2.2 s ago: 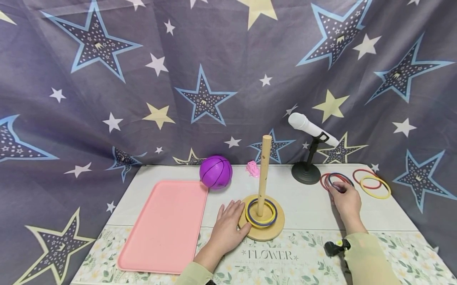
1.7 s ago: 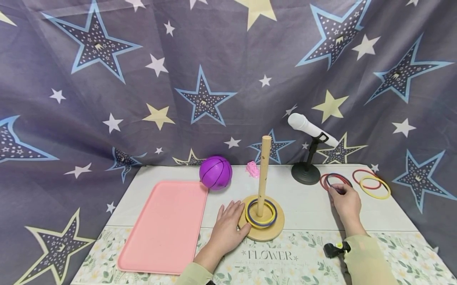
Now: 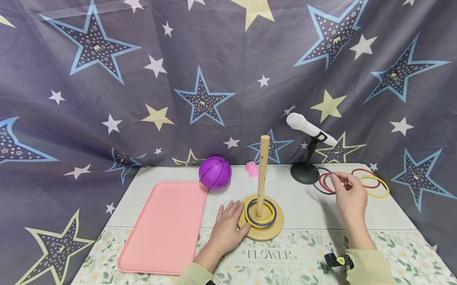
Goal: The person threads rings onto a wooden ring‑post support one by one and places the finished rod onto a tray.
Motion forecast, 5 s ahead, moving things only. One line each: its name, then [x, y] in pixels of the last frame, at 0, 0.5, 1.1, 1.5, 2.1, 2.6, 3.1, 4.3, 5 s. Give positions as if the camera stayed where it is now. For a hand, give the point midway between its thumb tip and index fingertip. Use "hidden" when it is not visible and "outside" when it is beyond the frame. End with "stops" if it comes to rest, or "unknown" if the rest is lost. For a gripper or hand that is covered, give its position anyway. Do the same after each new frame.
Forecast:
blue plastic ring: [326, 180] [316, 174] [304, 168] [295, 163] [275, 153] [268, 151] [267, 166] [263, 199] [262, 208]
right hand: [328, 173] [324, 164] [314, 155] [304, 150] [284, 140] [277, 142] [275, 155] [267, 188] [265, 198]

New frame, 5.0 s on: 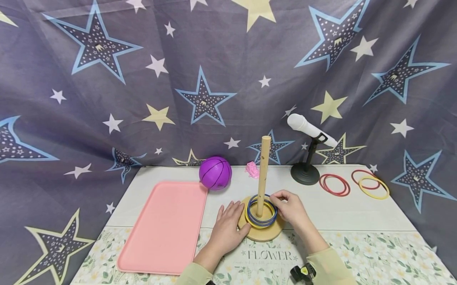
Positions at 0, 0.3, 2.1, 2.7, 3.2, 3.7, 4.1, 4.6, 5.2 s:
right hand: [265, 198] [265, 199] [324, 184] [323, 187] [323, 191] [323, 193] [324, 194] [327, 192] [326, 185]

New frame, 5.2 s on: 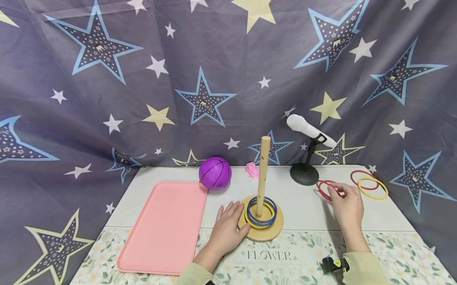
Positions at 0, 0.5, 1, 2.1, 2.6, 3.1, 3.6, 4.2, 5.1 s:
red plastic ring: [331, 191] [323, 187] [314, 179] [301, 163] [279, 153] [269, 154] [267, 170] [267, 187] [263, 205]
right hand: [325, 185] [324, 178] [320, 169] [310, 152] [290, 143] [278, 146] [275, 161] [272, 179] [266, 195]

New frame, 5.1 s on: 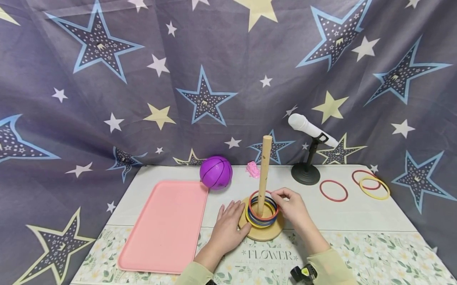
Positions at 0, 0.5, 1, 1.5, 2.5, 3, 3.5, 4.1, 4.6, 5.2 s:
right hand: [267, 195] [266, 197] [273, 193] [299, 185] [322, 189] [321, 191] [320, 195] [318, 198] [319, 199] [322, 195]

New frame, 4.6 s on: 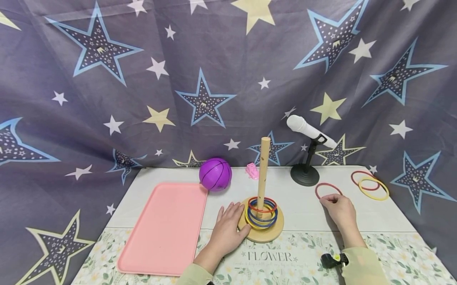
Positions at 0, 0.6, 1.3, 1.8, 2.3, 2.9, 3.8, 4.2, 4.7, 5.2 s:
red plastic ring: [328, 193] [330, 191] [329, 190] [326, 188] [312, 189] [302, 165] [275, 150] [269, 154] [268, 166] [268, 182]
right hand: [318, 200] [321, 196] [321, 190] [316, 183] [312, 177] [310, 158] [284, 142] [278, 147] [275, 159] [273, 174]

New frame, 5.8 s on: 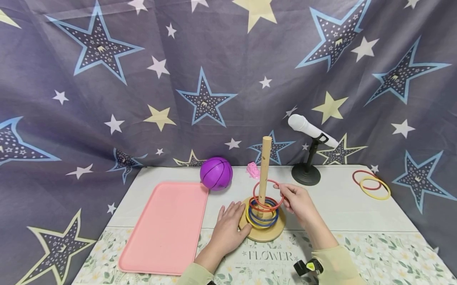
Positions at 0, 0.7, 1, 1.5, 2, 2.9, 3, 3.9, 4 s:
red plastic ring: [268, 195] [268, 202] stops
right hand: [272, 185] [271, 192] [271, 194] [275, 193] [294, 186] [341, 177] [345, 178] [363, 188] [362, 189]

